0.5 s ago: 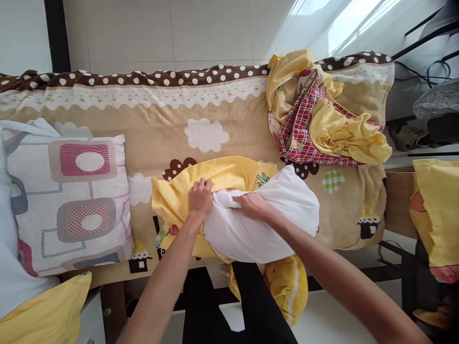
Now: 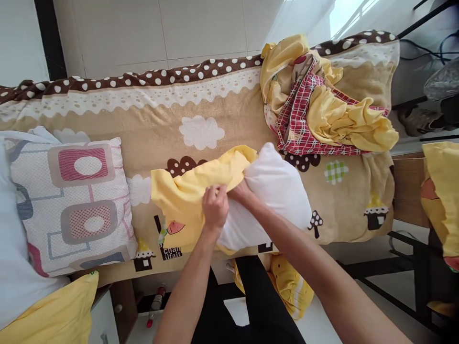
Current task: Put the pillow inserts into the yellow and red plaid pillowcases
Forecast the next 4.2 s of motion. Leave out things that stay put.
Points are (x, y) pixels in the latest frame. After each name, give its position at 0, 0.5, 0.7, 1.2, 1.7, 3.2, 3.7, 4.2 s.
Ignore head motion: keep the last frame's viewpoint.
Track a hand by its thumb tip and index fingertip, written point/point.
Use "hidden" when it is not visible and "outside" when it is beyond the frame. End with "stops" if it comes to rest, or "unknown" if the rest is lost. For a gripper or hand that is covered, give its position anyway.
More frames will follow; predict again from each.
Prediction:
white pillow insert: (265, 203) (261, 198) (260, 196) (257, 195) (262, 193) (229, 217) (240, 230) (223, 242)
yellow zippered pillowcase: (195, 196) (195, 192) (193, 194) (190, 199) (191, 202) (172, 212) (167, 219) (165, 223)
left hand: (224, 195)/(227, 188) (206, 227)/(204, 209) (212, 236)/(202, 223) (233, 240)/(234, 245) (243, 248)/(247, 249) (155, 242)/(159, 238) (153, 249)/(154, 237) (181, 240)/(173, 227)
right hand: (223, 183)/(223, 193) (247, 247)/(228, 239) (239, 230)/(225, 224) (223, 224)/(222, 227) (220, 225)/(218, 230) (255, 204)/(257, 197) (267, 216)/(264, 207) (242, 234)/(237, 222)

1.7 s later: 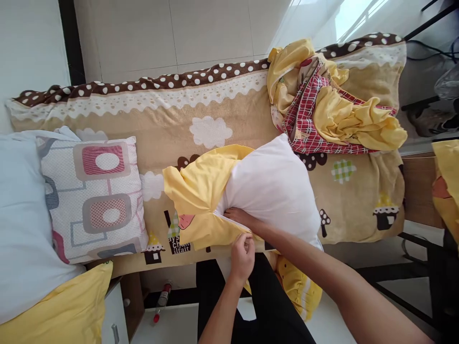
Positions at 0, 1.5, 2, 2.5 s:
white pillow insert: (269, 189) (236, 212) (248, 223) (232, 233)
yellow zippered pillowcase: (201, 196) (181, 208) (177, 213) (178, 214)
left hand: (251, 239)/(255, 241) (165, 235)/(168, 232) (165, 240)/(164, 230) (192, 230)/(185, 218)
right hand: (227, 220)/(226, 224) (262, 199)/(263, 193) (275, 209)/(271, 202) (250, 226)/(245, 215)

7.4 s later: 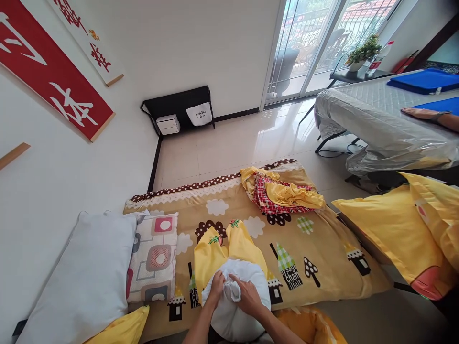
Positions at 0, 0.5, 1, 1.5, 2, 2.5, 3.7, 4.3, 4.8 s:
white pillow insert: (235, 300) (238, 300) (234, 297) (233, 295) (232, 296) (218, 301) (226, 298) (226, 291) (215, 288)
yellow zippered pillowcase: (226, 251) (227, 253) (226, 251) (228, 247) (224, 248) (215, 254) (215, 255) (215, 254) (202, 252)
right hand: (238, 299)/(229, 278) (240, 293)/(229, 279) (235, 294)/(229, 287) (224, 271)/(223, 269) (223, 286)/(221, 268) (232, 282)/(231, 283) (234, 269)/(229, 271) (223, 316)/(219, 278) (227, 286)/(224, 269)

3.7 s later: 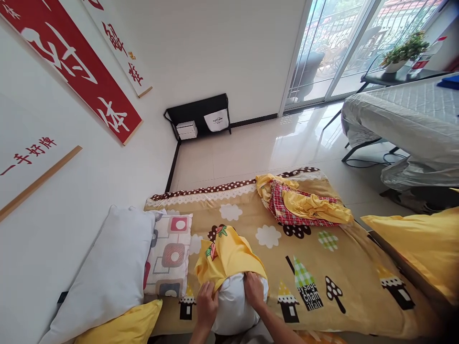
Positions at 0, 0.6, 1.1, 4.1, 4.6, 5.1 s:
white pillow insert: (237, 303) (238, 296) (227, 292) (212, 286) (231, 284) (232, 282)
yellow zippered pillowcase: (228, 258) (228, 257) (215, 254) (191, 268) (235, 276) (239, 272)
left hand: (213, 291)/(216, 291) (215, 287)/(219, 292) (205, 286)/(204, 277) (174, 281)/(170, 297) (189, 280)/(191, 287) (194, 275)/(198, 281)
right hand: (246, 275)/(241, 276) (233, 321)/(231, 282) (238, 291)/(236, 274) (239, 260)/(239, 265) (274, 259)/(266, 253) (277, 255)/(269, 248)

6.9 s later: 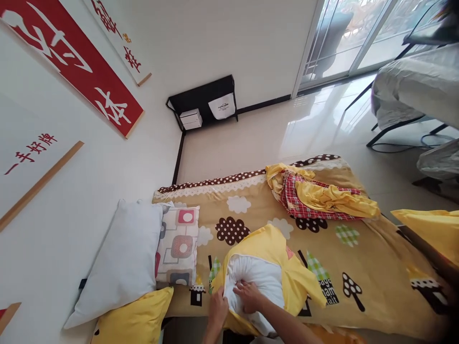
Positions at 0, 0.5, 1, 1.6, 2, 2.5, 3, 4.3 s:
white pillow insert: (254, 288) (263, 287) (266, 283) (228, 274) (234, 280) (232, 276) (235, 283) (249, 279)
yellow zippered pillowcase: (265, 268) (263, 266) (264, 262) (249, 263) (242, 256) (241, 262) (243, 265) (256, 265)
left hand: (222, 297)/(229, 291) (229, 302)/(234, 302) (236, 297)/(243, 293) (207, 271)/(207, 275) (212, 272)/(211, 282) (215, 273)/(209, 276) (209, 277)/(208, 278) (213, 271)/(213, 274)
right hand: (246, 311)/(232, 292) (244, 304)/(238, 294) (230, 293)/(224, 283) (235, 283)/(226, 270) (238, 269)/(234, 265) (261, 270)/(260, 262) (274, 276)/(273, 274) (306, 287)/(297, 280)

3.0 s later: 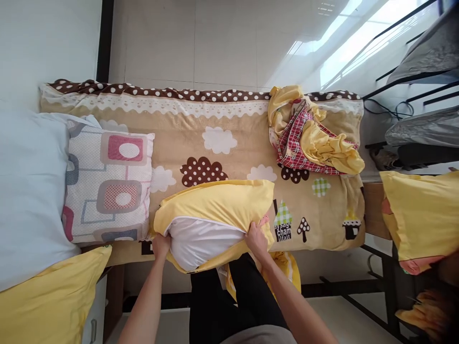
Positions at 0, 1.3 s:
white pillow insert: (204, 241) (227, 244)
yellow zippered pillowcase: (217, 220) (238, 225)
left hand: (167, 234)/(166, 235) (174, 237)/(175, 238)
right hand: (255, 233)/(251, 229) (293, 248)/(284, 240)

